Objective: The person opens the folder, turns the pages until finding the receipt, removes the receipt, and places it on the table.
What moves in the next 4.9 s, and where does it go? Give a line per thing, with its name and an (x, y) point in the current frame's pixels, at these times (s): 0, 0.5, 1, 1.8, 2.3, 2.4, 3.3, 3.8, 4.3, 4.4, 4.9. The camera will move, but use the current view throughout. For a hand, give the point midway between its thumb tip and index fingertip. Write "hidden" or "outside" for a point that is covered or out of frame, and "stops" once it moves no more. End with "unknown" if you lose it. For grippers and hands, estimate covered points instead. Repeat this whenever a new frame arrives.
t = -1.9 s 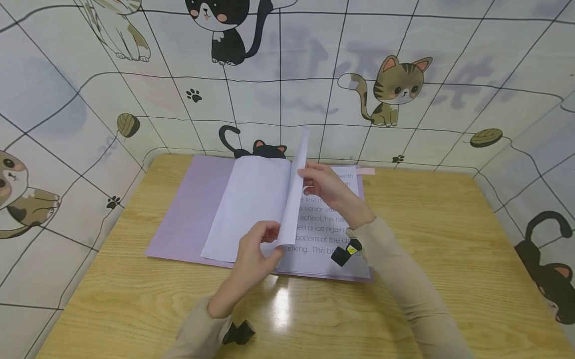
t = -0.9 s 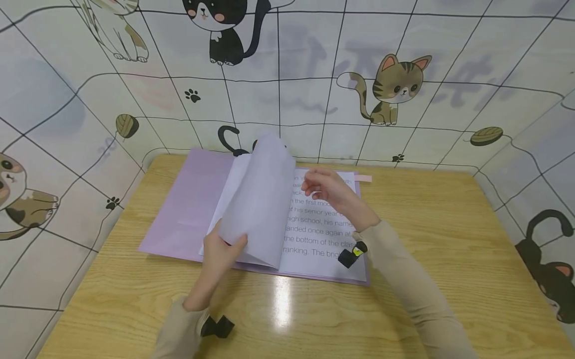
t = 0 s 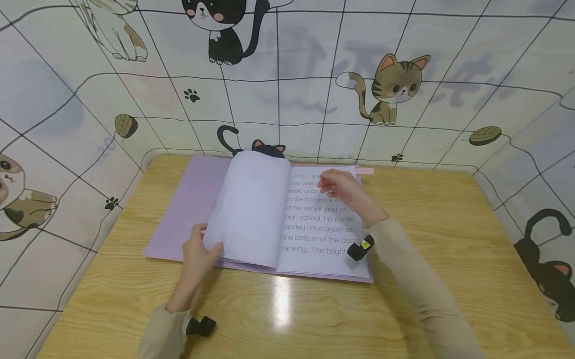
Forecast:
white printed page: (322, 219) (322, 219) (322, 219) (322, 219) (322, 217) (322, 217) (322, 215) (322, 212) (321, 210) (321, 209) (318, 207)
left hand: (217, 236) (216, 238) (218, 239) (230, 243) stops
right hand: (324, 177) (333, 172) (340, 169) (355, 160) (359, 162) (360, 163) (355, 164) (347, 171) (340, 180) (339, 182) (332, 185)

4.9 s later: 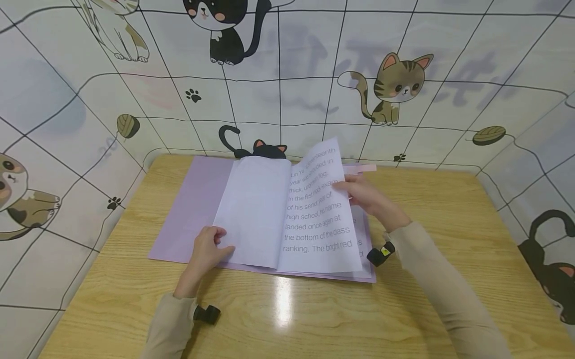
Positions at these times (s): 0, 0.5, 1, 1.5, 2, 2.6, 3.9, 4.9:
white printed page: (319, 207) (315, 205) (312, 203) (309, 200) (308, 197) (306, 196) (257, 201) (251, 208)
left hand: (232, 243) (232, 241) (247, 232) (278, 238) (297, 250) (293, 246) (238, 235) (216, 248)
right hand: (334, 185) (329, 180) (324, 173) (319, 169) (315, 167) (313, 168) (322, 176) (338, 180)

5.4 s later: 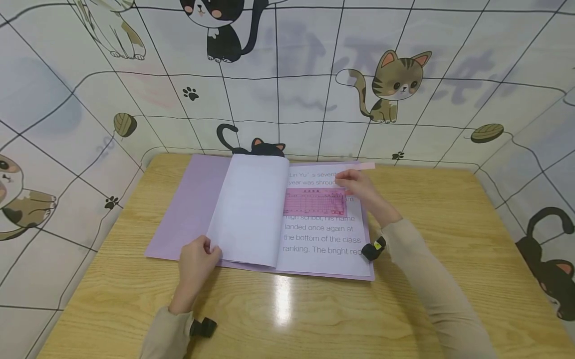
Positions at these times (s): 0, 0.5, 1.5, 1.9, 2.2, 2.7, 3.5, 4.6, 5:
left hand: (214, 252) (214, 245) (226, 247) stops
right hand: (340, 179) (341, 180) (338, 184) (339, 185) (338, 189) (338, 197) (339, 200) (346, 193) (352, 192)

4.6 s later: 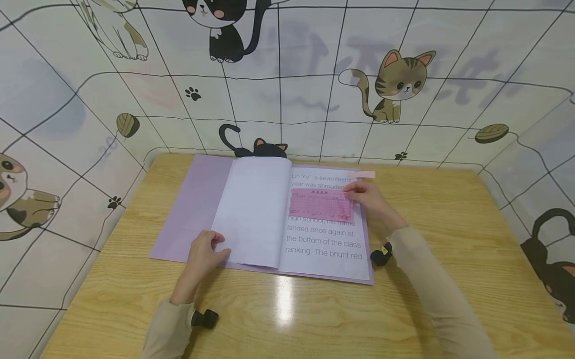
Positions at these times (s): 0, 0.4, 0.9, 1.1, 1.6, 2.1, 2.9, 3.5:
pink paper receipt: (321, 205) (326, 204) (335, 199) (340, 199) (356, 200) (381, 205) (414, 220) hidden
right hand: (349, 193) (355, 192) (365, 189) (368, 189) (386, 191) (413, 197) (444, 210) unknown

